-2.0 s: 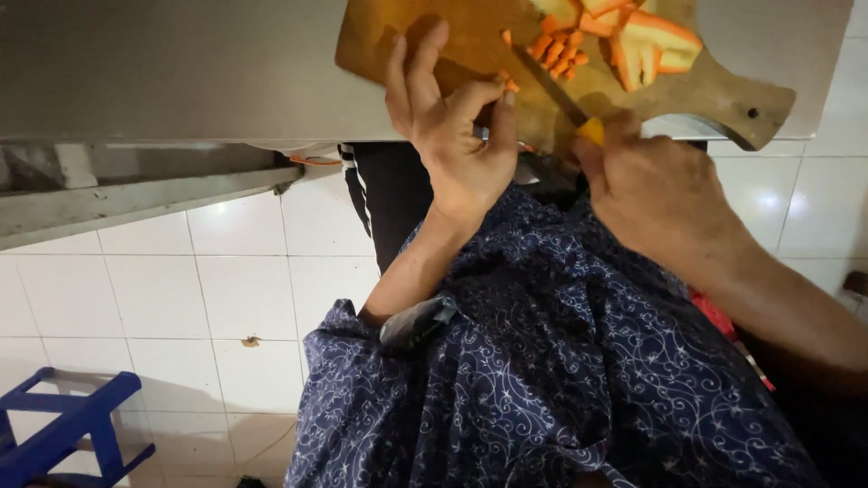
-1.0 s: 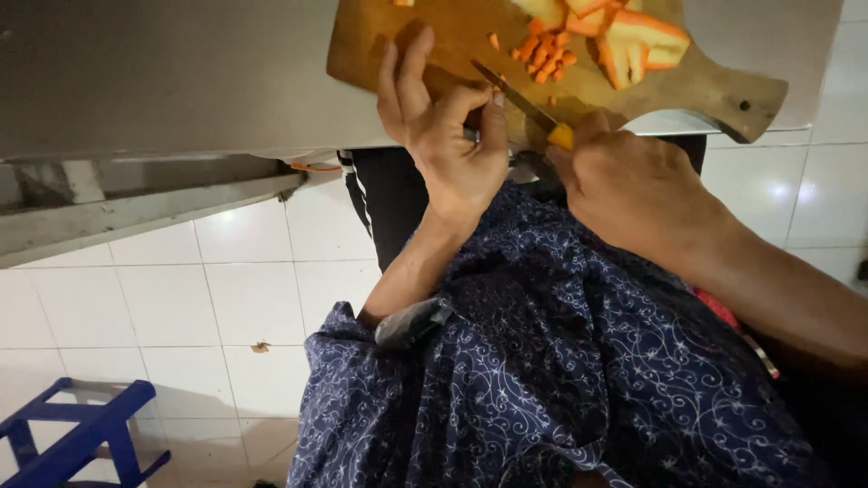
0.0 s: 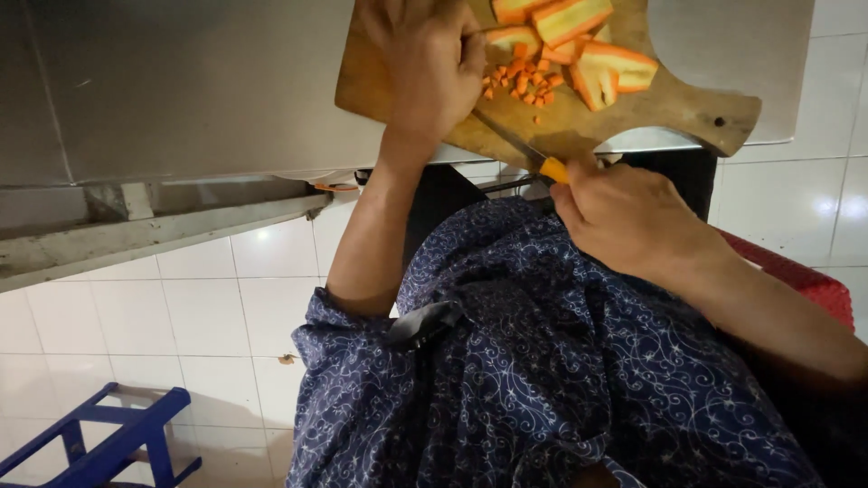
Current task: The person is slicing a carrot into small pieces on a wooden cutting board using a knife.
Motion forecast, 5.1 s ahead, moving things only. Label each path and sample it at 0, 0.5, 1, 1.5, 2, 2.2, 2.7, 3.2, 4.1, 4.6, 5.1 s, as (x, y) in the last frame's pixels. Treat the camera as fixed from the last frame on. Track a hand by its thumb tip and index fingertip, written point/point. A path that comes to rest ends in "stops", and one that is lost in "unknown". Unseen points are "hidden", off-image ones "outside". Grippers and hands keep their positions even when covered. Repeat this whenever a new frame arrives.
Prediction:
yellow-handled knife: (529, 152) (527, 132) (557, 121) (560, 141) (554, 133) (543, 139) (533, 139) (540, 142) (533, 145) (547, 150) (576, 130)
thin carrot slice: (511, 39) (463, 44) (489, 100) (497, 110) (490, 104) (487, 103) (489, 108) (495, 111) (492, 117) (493, 114) (514, 104)
left hand: (464, 38)/(457, 48) (434, 61)/(428, 75) (461, 100)/(447, 108) (502, 126)/(486, 103) (499, 135)/(479, 108) (499, 134)/(491, 121) (503, 131)/(491, 122) (504, 137)/(493, 121) (498, 138)/(484, 128) (489, 137)/(473, 126) (500, 113)/(511, 81)
right hand: (557, 187)/(582, 197) (559, 161)/(575, 157) (577, 163)/(597, 140) (581, 180)/(610, 176) (573, 180)/(592, 157) (560, 179)/(581, 161) (548, 174)/(577, 177) (554, 179)/(582, 164) (547, 182)/(582, 174) (559, 186)/(578, 166) (587, 169)/(625, 178)

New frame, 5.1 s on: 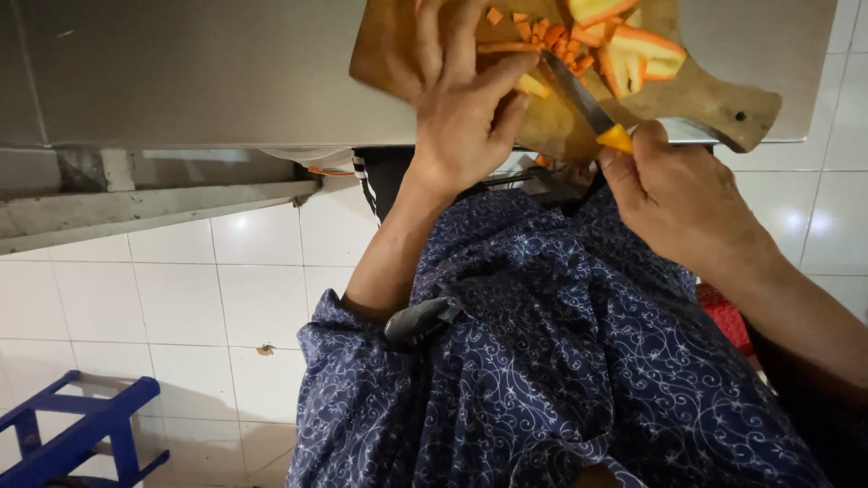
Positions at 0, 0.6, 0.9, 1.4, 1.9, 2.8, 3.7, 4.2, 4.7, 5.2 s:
yellow-handled knife: (594, 115) (589, 119) (584, 123) (562, 115) (565, 127) (559, 138) (565, 132) (600, 110) (584, 123) (561, 122)
thin carrot slice: (532, 85) (526, 83) (528, 83) (521, 88) (518, 91) (503, 100) (509, 107) hidden hidden hidden
long carrot strip: (507, 47) (507, 47) (507, 47) (507, 47) (507, 47) (507, 47) (507, 47) (516, 64) (507, 86) (504, 89)
left hand: (518, 94)/(531, 61) (517, 101)/(515, 98) (523, 95)/(517, 101) (525, 96)/(522, 99) (517, 103)/(512, 100) (493, 110)/(488, 104) (473, 80)/(483, 67) (488, 81)/(480, 93) (479, 115)/(478, 124) (481, 122)/(476, 126)
right hand: (604, 156)/(640, 167) (601, 159)/(638, 165) (596, 162)/(629, 169) (571, 156)/(605, 157) (581, 169)/(616, 167) (573, 177)/(610, 170) (579, 175)/(598, 182) (613, 151)/(638, 167) (595, 169)/(630, 158) (576, 159)/(610, 157)

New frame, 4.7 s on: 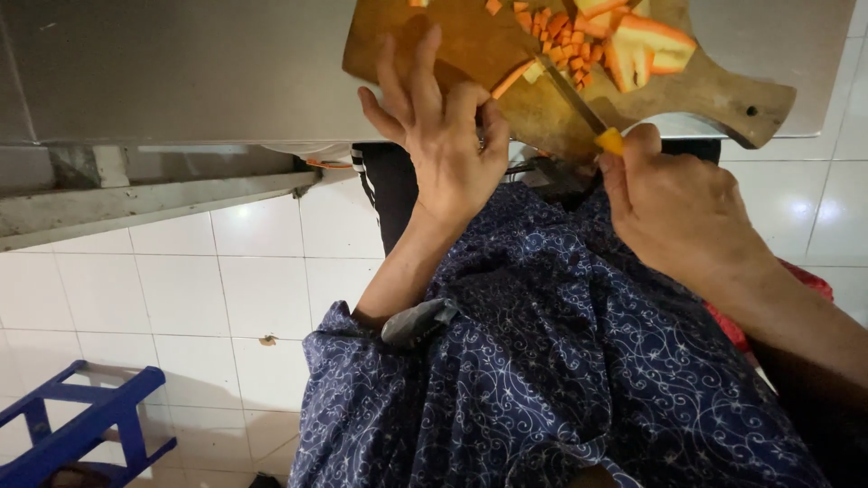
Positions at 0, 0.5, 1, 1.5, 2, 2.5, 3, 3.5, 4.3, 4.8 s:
yellow-handled knife: (590, 118) (565, 117) (555, 120) (545, 121) (560, 127) (553, 135) (561, 130) (561, 134) (563, 116) (672, 81)
long carrot strip: (510, 80) (507, 83) (500, 85) (497, 89) (495, 100) (492, 100) (503, 92) (502, 93) hidden hidden
left hand: (480, 110)/(479, 120) (482, 116)/(477, 121) (485, 119)/(477, 122) (486, 112)/(481, 120) (489, 118)/(483, 110) (483, 118)/(488, 117) (498, 110)/(494, 106) (498, 115)/(493, 114) (491, 89)/(493, 100) (515, 21)/outside
right hand: (601, 165)/(637, 154) (581, 156)/(616, 153) (572, 162)/(607, 140) (557, 162)/(600, 144) (576, 167)/(613, 162) (570, 174)/(608, 155) (575, 170)/(614, 166) (576, 175)/(613, 154) (577, 157)/(603, 138) (679, 125)/(714, 149)

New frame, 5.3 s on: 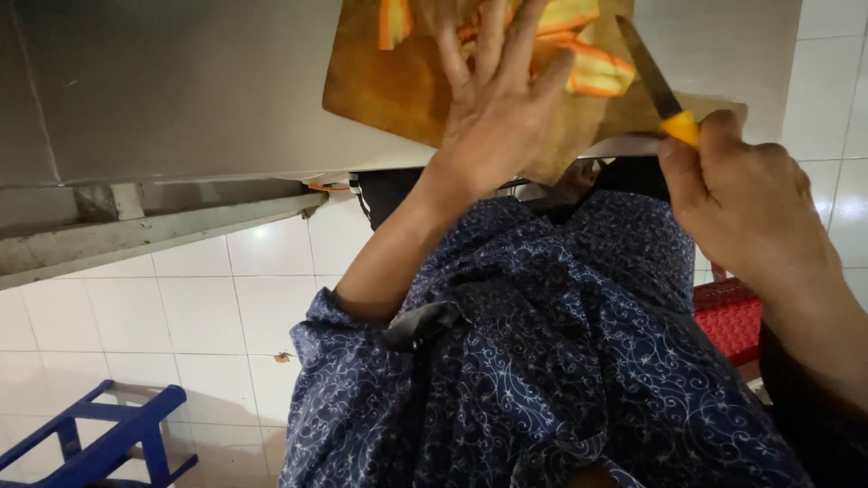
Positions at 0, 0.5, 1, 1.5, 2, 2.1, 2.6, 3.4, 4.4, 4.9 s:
yellow-handled knife: (663, 99) (555, 161) (564, 118) (565, 130) (529, 154) (531, 137) (547, 131) (536, 134) (540, 140) (514, 140)
pale split-core carrot piece: (549, 90) (516, 87) (481, 85) (488, 102) (421, 110) (439, 110) (470, 110) (490, 103) (485, 123) (473, 113)
left hand: (548, 92)/(563, 66) (483, 23)/(470, 33) (472, 99)/(458, 72) (490, 124)/(471, 104) (430, 132)/(418, 136) (447, 134)/(443, 135) (465, 132)/(458, 109) (485, 121)/(474, 125) (461, 130)/(462, 139) (472, 131)/(459, 131)
right hand: (665, 145)/(709, 146) (588, 203)/(593, 196) (591, 156)/(610, 145) (588, 172)/(614, 173) (563, 183)/(577, 175) (563, 172)/(576, 163) (571, 175)/(588, 153) (577, 200)/(554, 129) (598, 210)/(561, 138) (557, 196)/(527, 141)

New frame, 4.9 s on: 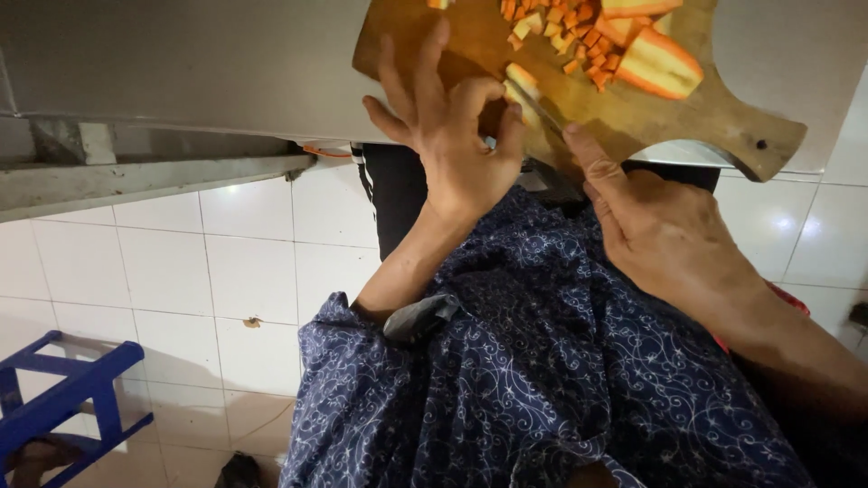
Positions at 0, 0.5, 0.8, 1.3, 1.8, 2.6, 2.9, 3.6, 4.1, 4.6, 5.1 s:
yellow-handled knife: (559, 127) (547, 129) (579, 155) (626, 132) (590, 133) (574, 127) (556, 114) (557, 129) (580, 132) (556, 134) (544, 122)
pale split-core carrot piece: (519, 92) (517, 93) (523, 95) (542, 86) (537, 86) (528, 87) (525, 90) (517, 98) (514, 104) (519, 102) (518, 97)
left hand: (512, 112)/(501, 110) (517, 109)/(495, 100) (502, 109)/(498, 55) (530, 97)/(520, 95) (522, 110)/(525, 101) (519, 117)/(520, 116) (518, 114)/(520, 112) (517, 108)/(516, 108) (511, 119)/(501, 86) (514, 115)/(507, 103) (510, 104)/(510, 107)
right hand: (595, 194)/(576, 131) (602, 194)/(564, 134) (628, 235)/(608, 156) (660, 200)/(650, 125) (620, 204)/(609, 132) (608, 196)/(595, 130) (599, 188)/(574, 115) (598, 197)/(573, 125) (604, 195)/(598, 122) (588, 204)/(578, 136) (587, 195)/(563, 126)

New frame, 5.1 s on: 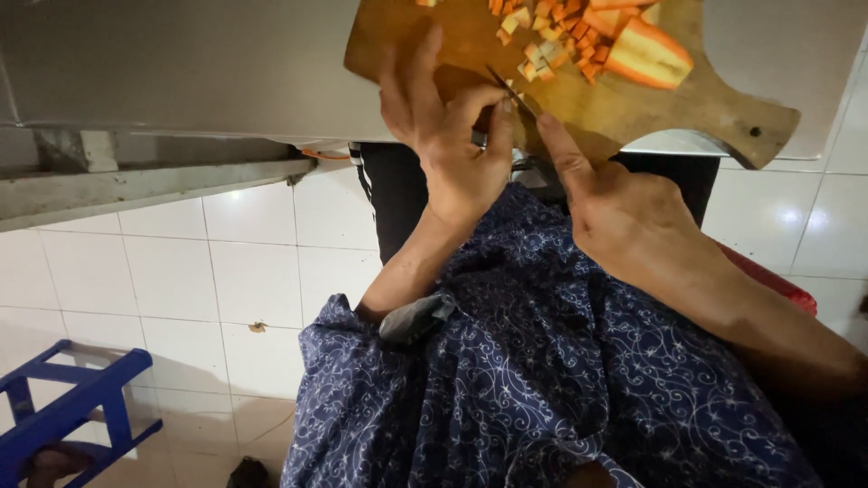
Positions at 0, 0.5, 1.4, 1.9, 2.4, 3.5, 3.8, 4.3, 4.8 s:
yellow-handled knife: (537, 119) (561, 118) (577, 79) (581, 96) (556, 102) (569, 107) (569, 108) (555, 110) (561, 104)
thick orange carrot wedge: (427, 3) (427, 3) outside (483, 78) (508, 85) (511, 90) (520, 85) stops
left hand: (503, 102)/(503, 105) (469, 20)/(449, 54) (443, 21)/outside (489, 93)/(475, 57) (507, 96)/(489, 83) (498, 109)/(503, 74) (519, 100)/(506, 90) (517, 100)/(518, 87) (520, 107)/(515, 85)
right hand: (582, 191)/(555, 122) (590, 196)/(581, 112) (606, 147)/(596, 63) (604, 157)/(605, 83) (584, 174)/(572, 93) (595, 172)/(585, 101) (590, 176)/(585, 102) (615, 173)/(574, 114) (608, 165)/(577, 111)

